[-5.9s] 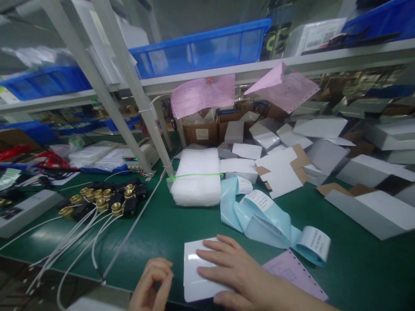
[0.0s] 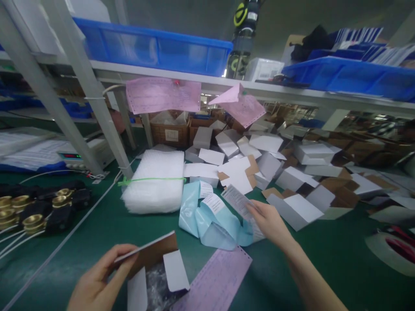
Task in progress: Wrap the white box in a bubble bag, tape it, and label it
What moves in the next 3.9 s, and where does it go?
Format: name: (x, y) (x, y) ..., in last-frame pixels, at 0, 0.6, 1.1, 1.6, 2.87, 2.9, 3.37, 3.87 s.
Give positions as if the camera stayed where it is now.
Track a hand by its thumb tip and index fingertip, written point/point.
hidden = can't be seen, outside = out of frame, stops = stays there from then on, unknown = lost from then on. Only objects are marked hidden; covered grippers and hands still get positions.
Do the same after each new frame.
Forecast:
small white cardboard box: (156, 276) (148, 292) (140, 309) (149, 285) (152, 287) (152, 287) (157, 286) (153, 305)
blue instruction booklet: (237, 202) outside (140, 297) (147, 279) (144, 294) (143, 293) (160, 291) hidden
right hand: (247, 204)/(244, 213) outside (157, 283)/(139, 292) (160, 274)/(160, 277) outside/(152, 303) outside/(151, 306) (166, 285)/(162, 262) outside/(148, 306)

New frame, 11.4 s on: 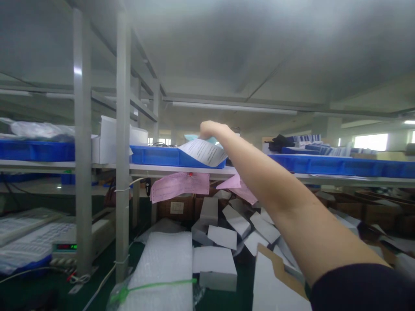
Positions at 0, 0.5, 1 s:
light blue strip of labels: (202, 149) (218, 146) (218, 146)
right hand: (196, 128)/(201, 128) outside unknown

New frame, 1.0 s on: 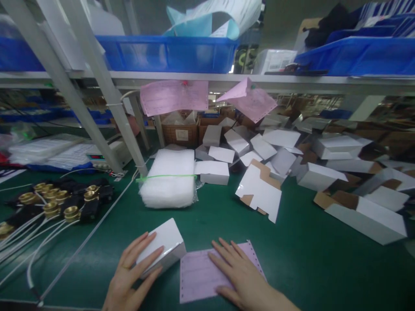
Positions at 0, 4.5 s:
small white cardboard box: (161, 249) (194, 243)
pink perforated paper form: (219, 271) (258, 224)
right hand: (218, 293)/(209, 254) (223, 263)/(219, 265)

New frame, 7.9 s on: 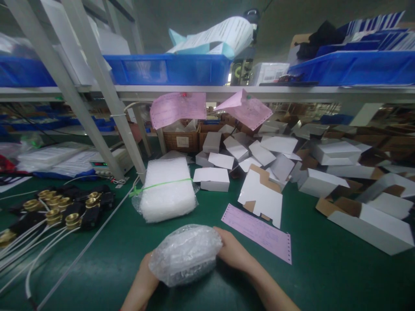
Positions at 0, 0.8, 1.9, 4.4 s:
small white cardboard box: (188, 257) (193, 266) (186, 278) (200, 272)
clear bubble bag: (186, 255) (193, 297) (186, 275) (208, 267)
left hand: (171, 255)/(162, 255) (166, 255)/(168, 254) (153, 259)/(146, 277) (181, 252)/(176, 265)
right hand: (209, 247)/(213, 246) (227, 261)/(225, 269) (213, 230)/(223, 241) unknown

